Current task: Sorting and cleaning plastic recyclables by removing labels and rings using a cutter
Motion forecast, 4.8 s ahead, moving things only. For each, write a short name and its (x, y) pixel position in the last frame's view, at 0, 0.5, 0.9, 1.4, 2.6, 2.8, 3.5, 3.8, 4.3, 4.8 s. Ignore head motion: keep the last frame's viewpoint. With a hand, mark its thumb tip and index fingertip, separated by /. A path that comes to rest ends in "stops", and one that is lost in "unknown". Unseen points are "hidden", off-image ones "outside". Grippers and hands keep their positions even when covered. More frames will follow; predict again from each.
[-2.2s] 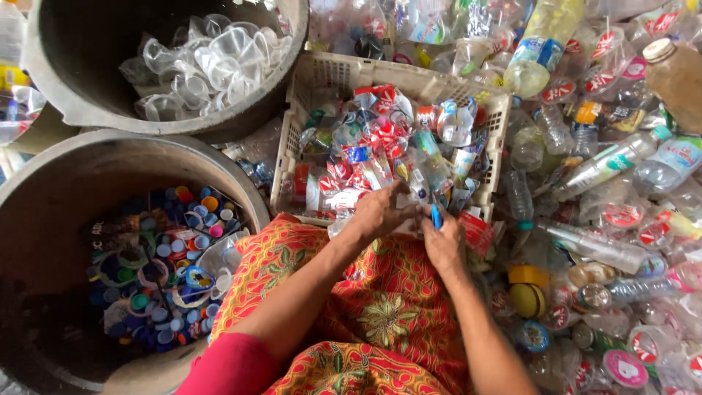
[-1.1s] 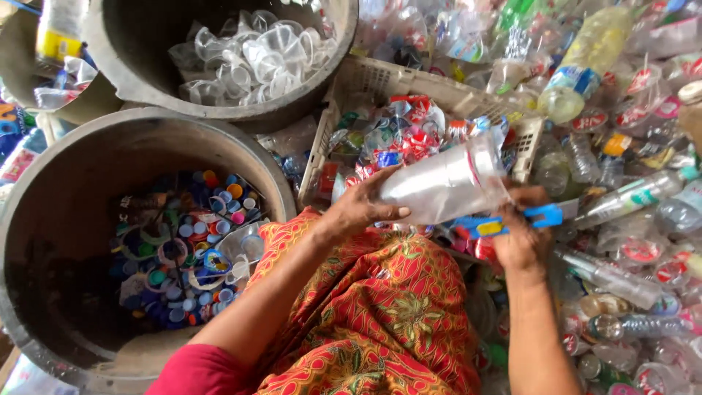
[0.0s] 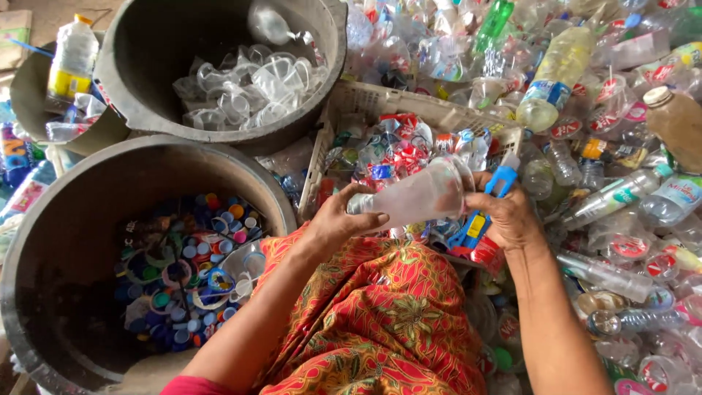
blue utility cutter: (488, 205) (462, 214) (464, 180) (480, 201) (483, 277) (478, 274) (459, 237) (459, 231) (445, 230) (442, 229)
clear plastic cup with colorful printed rim: (417, 195) (404, 208) (408, 198) (428, 199) (439, 246) (435, 245) (445, 193) (447, 182) (436, 182) (423, 155)
left hand: (384, 221)/(375, 194) (386, 215)/(373, 199) (393, 201)/(378, 195) (392, 222)/(405, 173) (410, 271)/(405, 228) (404, 274)/(400, 231) (449, 247)/(426, 191) (475, 224)/(431, 157) (453, 212)/(431, 160) (447, 177)/(403, 139)
right hand: (459, 198)/(462, 184) (441, 213)/(444, 201) (442, 190)/(448, 182) (465, 203)/(460, 201) (466, 266)/(474, 270) (456, 266)/(469, 260) (439, 232)/(448, 228) (448, 214)/(444, 213) (408, 223)/(423, 213) (413, 215)/(424, 195)

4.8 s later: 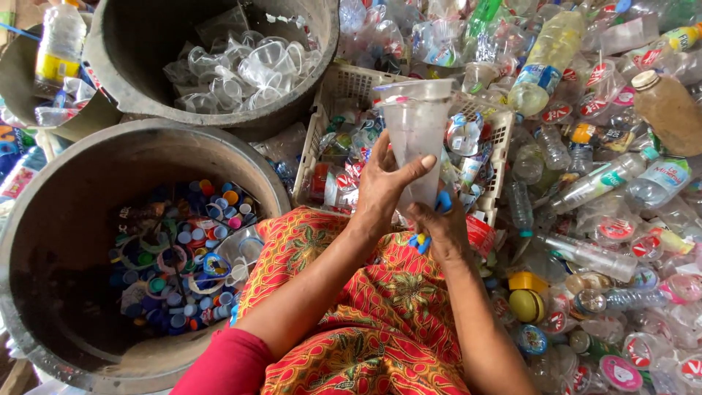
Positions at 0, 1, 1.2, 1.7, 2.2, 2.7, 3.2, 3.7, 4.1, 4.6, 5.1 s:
blue utility cutter: (434, 216) (426, 220) (419, 225) (459, 164) (457, 162) (473, 174) (477, 182) (437, 183) (395, 240) (425, 272) (516, 192)
clear plastic cup with colorful printed rim: (416, 143) (406, 149) (403, 152) (411, 167) (412, 166) (410, 161) (419, 162) (399, 163) (405, 201) (415, 224) (360, 191)
plain clear plastic cup: hidden hidden hidden hidden hidden hidden hidden hidden (408, 198) (433, 232) (475, 144)
left hand: (439, 163)/(396, 127) (422, 138)/(402, 131) (422, 138)/(400, 129) (407, 190)/(404, 140) (399, 193)/(403, 140) (378, 205)/(367, 147) (392, 198)/(380, 149) (386, 175)/(375, 153) (382, 207)/(381, 207) (392, 225)/(387, 223) (333, 199)/(334, 197)
right hand: (407, 203)/(417, 183) (391, 197)/(410, 181) (389, 207)/(402, 208) (434, 177)/(430, 153) (422, 155)/(422, 169) (461, 142)/(454, 152) (487, 140)/(482, 148) (423, 162)/(421, 163) (391, 222)/(388, 210) (410, 254)/(410, 246) (516, 160)/(512, 156)

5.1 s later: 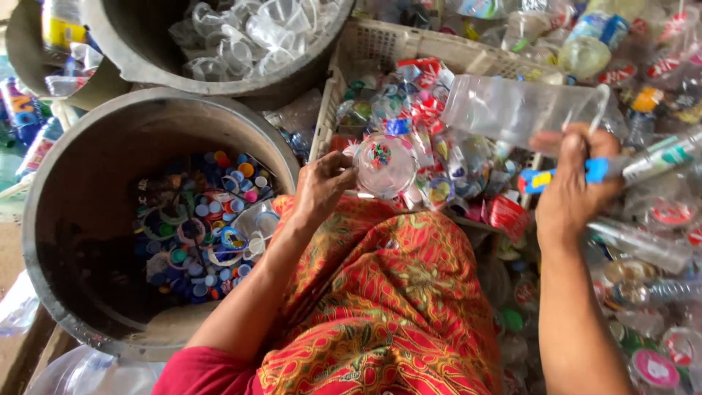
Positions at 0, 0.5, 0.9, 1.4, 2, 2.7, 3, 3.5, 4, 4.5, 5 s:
blue utility cutter: (570, 174) (508, 213) (458, 245) (492, 228) (583, 209) (599, 145) (578, 170) (556, 210) (475, 123) (472, 98) (455, 143)
clear plastic cup with colorful printed rim: (383, 166) (423, 170) (521, 223) (538, 193) (627, 231) (552, 119) (564, 161) (549, 131) (357, 150) (361, 152) (400, 152)
plain clear plastic cup: (524, 114) (444, 99) (444, 99) (444, 99) (444, 99) (444, 99) (444, 99) (444, 99) (444, 99) (442, 91) (444, 113)
left hand: (352, 174)/(354, 172) (380, 171)/(378, 175) (433, 224)/(440, 223) (355, 219)/(363, 216) (351, 217)/(361, 215) (349, 213)/(361, 210) (356, 214)/(364, 211) (373, 199)/(378, 186) (349, 145)/(351, 138) (345, 154)/(354, 128) (395, 169)/(396, 115)
right hand: (575, 136)/(570, 131) (468, 114)/(440, 107) (554, 208)/(495, 156) (613, 183)/(561, 130) outside/(671, 119) (563, 130)/(607, 93) (555, 159)/(578, 140) (619, 152)/(598, 160) (456, 124)/(474, 90) (463, 96)/(463, 75) (428, 150)/(428, 135)

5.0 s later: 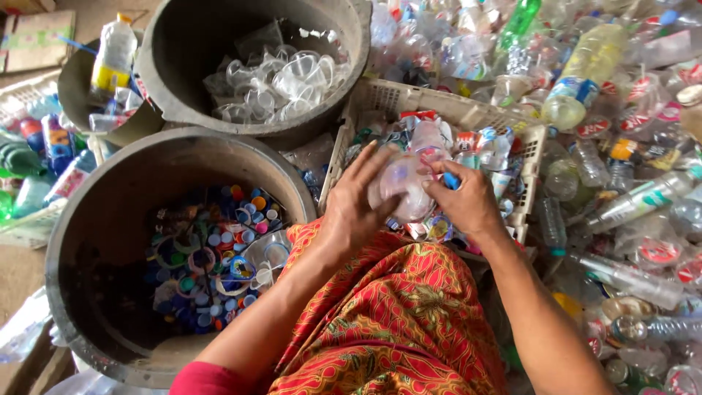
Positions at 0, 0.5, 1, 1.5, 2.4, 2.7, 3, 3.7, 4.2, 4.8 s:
blue utility cutter: (450, 180) (481, 225) (490, 226) (456, 235) (441, 228) (431, 210) (414, 213) (415, 211) (450, 223) (491, 227)
clear plastic cup with colorful printed rim: (400, 187) (413, 201) (385, 178) (382, 184) (390, 191) (390, 186) (380, 186) (393, 221) (410, 241) (430, 281)
left hand: (396, 200)/(397, 153) (410, 201)/(403, 203) (392, 204)/(384, 201) (393, 199)/(390, 199) (402, 212)/(400, 210) (409, 207)/(399, 209) (403, 203)/(398, 205) (404, 215)/(398, 224) (400, 211)/(397, 227) (430, 243)/(427, 242)
right hand: (426, 185)/(425, 173) (506, 198)/(498, 207) (494, 215)/(485, 196) (462, 241)/(452, 214) (440, 239)/(441, 219) (438, 233)/(432, 214) (432, 229)/(422, 218) (432, 219)/(424, 210) (450, 231)/(443, 218) (464, 231)/(468, 215)

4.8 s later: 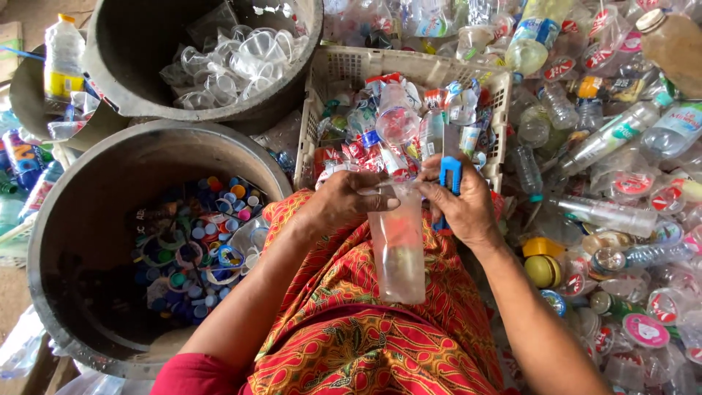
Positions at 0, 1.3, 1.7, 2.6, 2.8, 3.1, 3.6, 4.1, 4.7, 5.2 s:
blue utility cutter: (450, 176) (476, 193) (456, 202) (447, 197) (450, 197) (450, 202) (451, 211) (423, 199) (400, 244) (398, 217)
clear plastic cup with colorful printed rim: (397, 239) (426, 213) (419, 217) (417, 187) (421, 187) (422, 189) (402, 223) (393, 197) (361, 209) (366, 209)
left hand: (392, 201)/(391, 202) (424, 197)/(418, 208) (428, 202)/(421, 203) (433, 200)/(424, 200) (435, 197)/(425, 204) (428, 209)/(428, 211) (397, 207)/(397, 207) (401, 183)/(397, 182) (382, 230)/(373, 231) (379, 235)/(374, 239)
right hand: (424, 183)/(426, 167) (490, 190)/(508, 197) (453, 205)/(449, 184) (452, 205)/(451, 200) (454, 199)/(454, 195) (485, 200)/(489, 195) (456, 205)/(432, 166) (416, 195)/(421, 158) (399, 252)/(392, 217) (404, 230)/(399, 194)

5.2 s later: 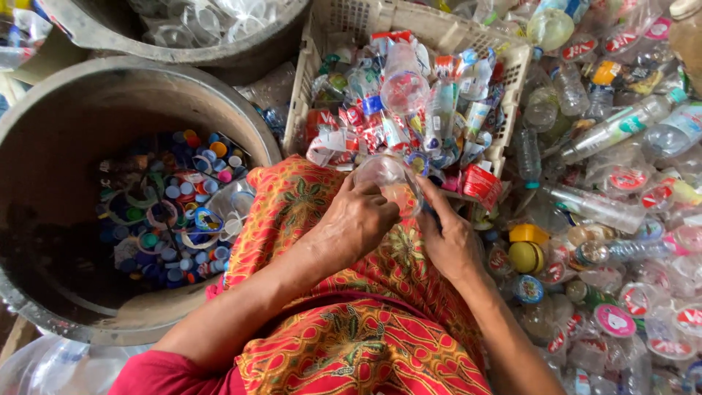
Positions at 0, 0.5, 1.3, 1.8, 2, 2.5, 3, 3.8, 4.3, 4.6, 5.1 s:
blue utility cutter: (417, 197) (406, 194) (360, 186) (346, 190) (348, 194) (353, 184) (352, 207) (375, 230) (373, 220) (338, 195) (310, 191)
clear plastic cup with colorful printed rim: (386, 187) (350, 189) (309, 213) (313, 196) (311, 185) (321, 191) (291, 186) (291, 181) (284, 209) (297, 171) (282, 170)
left hand: (397, 216)/(392, 219) (358, 209)/(370, 205) (302, 202)/(285, 174) (335, 196)/(325, 185) (327, 192)/(325, 184) (334, 183)/(337, 184) (303, 189)/(313, 189) (314, 171)/(321, 177) (305, 189)/(305, 187) (293, 201)/(287, 181) (307, 200)/(298, 188)
right hand: (422, 211)/(421, 174) (402, 205)/(392, 167) (364, 194)/(349, 160) (350, 203)/(338, 167) (355, 208)/(340, 166) (353, 191)/(344, 157) (338, 198)/(333, 172) (341, 178)/(339, 163) (337, 186)/(333, 206) (343, 202)/(326, 173) (321, 216)/(308, 176)

